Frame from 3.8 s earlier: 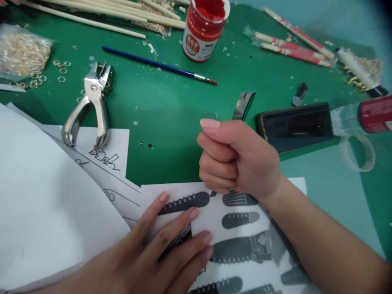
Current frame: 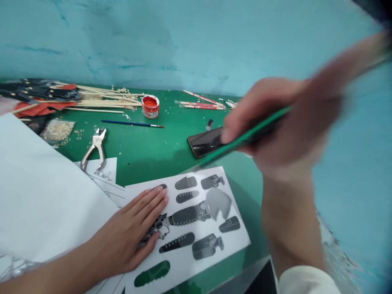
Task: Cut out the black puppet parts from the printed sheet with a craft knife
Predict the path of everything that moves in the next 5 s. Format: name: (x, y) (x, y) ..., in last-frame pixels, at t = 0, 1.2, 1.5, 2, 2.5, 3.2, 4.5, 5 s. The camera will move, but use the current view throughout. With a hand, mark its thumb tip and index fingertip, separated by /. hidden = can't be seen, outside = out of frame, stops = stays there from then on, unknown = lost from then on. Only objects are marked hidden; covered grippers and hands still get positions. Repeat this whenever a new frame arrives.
green craft knife: (251, 135) (201, 186) (196, 195) (198, 188) (199, 187) (201, 189) (202, 194) (201, 193)
right hand: (205, 109)/(203, 155) (174, 174)/(190, 186) (170, 181)/(179, 190) stops

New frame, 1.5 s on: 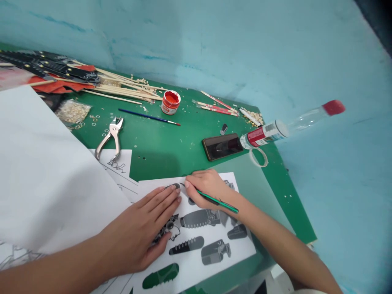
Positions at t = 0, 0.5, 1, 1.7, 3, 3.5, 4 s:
green craft knife: (212, 199) (215, 193) (218, 192) (219, 194) (219, 199) (219, 199) (220, 204)
left hand: (168, 230)/(184, 201) (169, 230)/(183, 200) (174, 229)/(183, 199) (176, 227)/(184, 199) (171, 227)/(182, 199) (172, 227)/(182, 199) (174, 226)/(182, 200)

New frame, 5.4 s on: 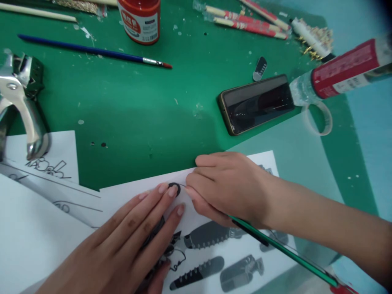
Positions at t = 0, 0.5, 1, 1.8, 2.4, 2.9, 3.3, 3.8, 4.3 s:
green craft knife: (260, 236) (256, 242) (252, 248) (224, 251) (220, 248) (219, 249) (213, 248) (225, 250) (223, 218)

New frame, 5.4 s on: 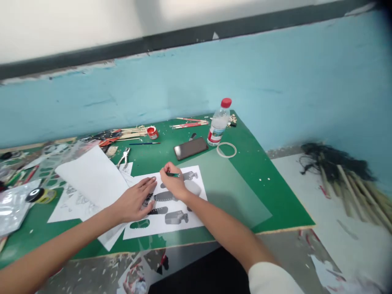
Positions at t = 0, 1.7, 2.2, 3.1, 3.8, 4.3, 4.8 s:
green craft knife: (173, 174) hidden (176, 172) (174, 165) (163, 161) (155, 157) (161, 161)
left hand: (156, 201)/(161, 186) (163, 194)/(159, 179) stops

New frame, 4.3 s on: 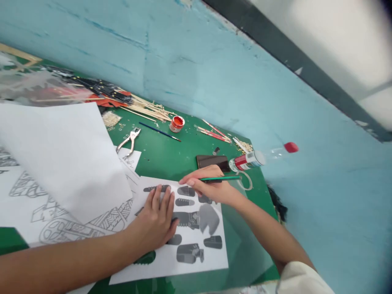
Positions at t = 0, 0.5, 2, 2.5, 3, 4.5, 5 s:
green craft knife: (212, 180) (191, 174) stops
right hand: (188, 179)/(181, 187) (172, 174)/(181, 176) (170, 178)/(176, 186) stops

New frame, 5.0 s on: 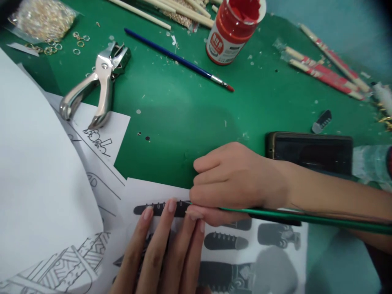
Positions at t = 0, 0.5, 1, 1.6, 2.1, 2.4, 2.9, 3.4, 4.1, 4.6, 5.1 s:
green craft knife: (283, 216) (285, 217) hidden outside outside outside outside outside outside outside outside
left hand: (204, 280)/(201, 225) (203, 283)/(200, 224) (203, 284)/(201, 227) outside/(208, 233) (202, 285)/(212, 234) (200, 282)/(211, 235) (202, 286)/(211, 237) unknown

